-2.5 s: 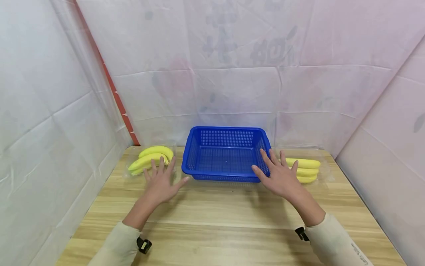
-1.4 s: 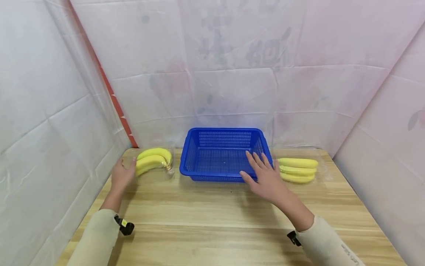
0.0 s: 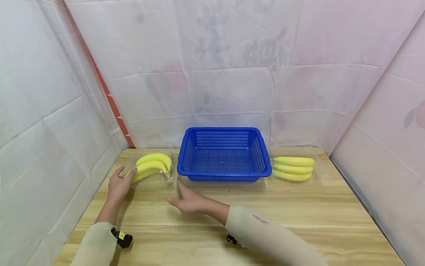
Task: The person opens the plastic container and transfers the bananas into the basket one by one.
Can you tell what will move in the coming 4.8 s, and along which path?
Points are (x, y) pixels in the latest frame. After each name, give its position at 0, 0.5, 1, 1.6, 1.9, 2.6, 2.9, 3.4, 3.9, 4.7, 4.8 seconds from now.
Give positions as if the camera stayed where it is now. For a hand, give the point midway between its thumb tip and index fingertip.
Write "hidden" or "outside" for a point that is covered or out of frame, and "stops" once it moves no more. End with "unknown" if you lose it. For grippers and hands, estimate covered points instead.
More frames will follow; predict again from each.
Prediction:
clear plastic clamshell container: (149, 168) (150, 174) (151, 181) (153, 190) (155, 196) (173, 209) (187, 209) (199, 205) stops
bunch of yellow bananas: (151, 164) (152, 169) (153, 176) (155, 184) (158, 189) (175, 201) (189, 201) (201, 197) stops
left hand: (129, 167) (130, 173) (133, 175) (136, 182) (139, 187) (157, 200) (168, 199) (179, 202) (183, 211) stops
right hand: (173, 186) (170, 172) (167, 182) (175, 187) (180, 192) (201, 207) (215, 207) (228, 202) stops

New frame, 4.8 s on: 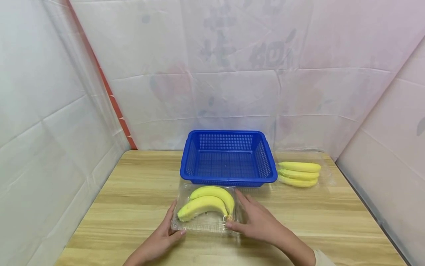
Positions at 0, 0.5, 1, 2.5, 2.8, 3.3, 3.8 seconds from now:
right hand: (235, 207) (215, 214) (203, 217) unknown

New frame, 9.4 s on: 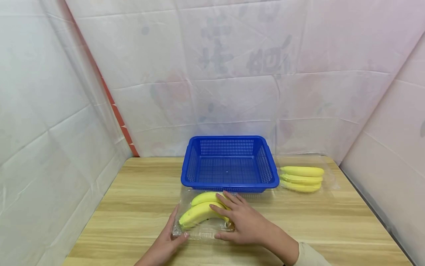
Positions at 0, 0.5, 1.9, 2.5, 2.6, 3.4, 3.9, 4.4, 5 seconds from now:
bunch of yellow bananas: (208, 208) (207, 208) (208, 207) (207, 209) (207, 209) (207, 218) stops
right hand: (216, 223) (216, 223) (218, 216) (218, 214) (219, 215) (224, 214) (232, 193) (234, 178) (237, 172)

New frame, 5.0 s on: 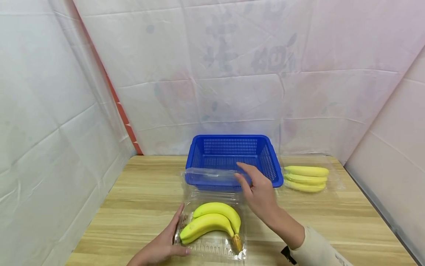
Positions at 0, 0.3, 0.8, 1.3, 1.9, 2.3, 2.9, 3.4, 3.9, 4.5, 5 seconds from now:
right hand: (240, 171) (240, 174) (241, 174) (239, 182) (214, 218) (217, 220) (218, 219) (218, 219) (217, 219) (218, 218) (221, 211)

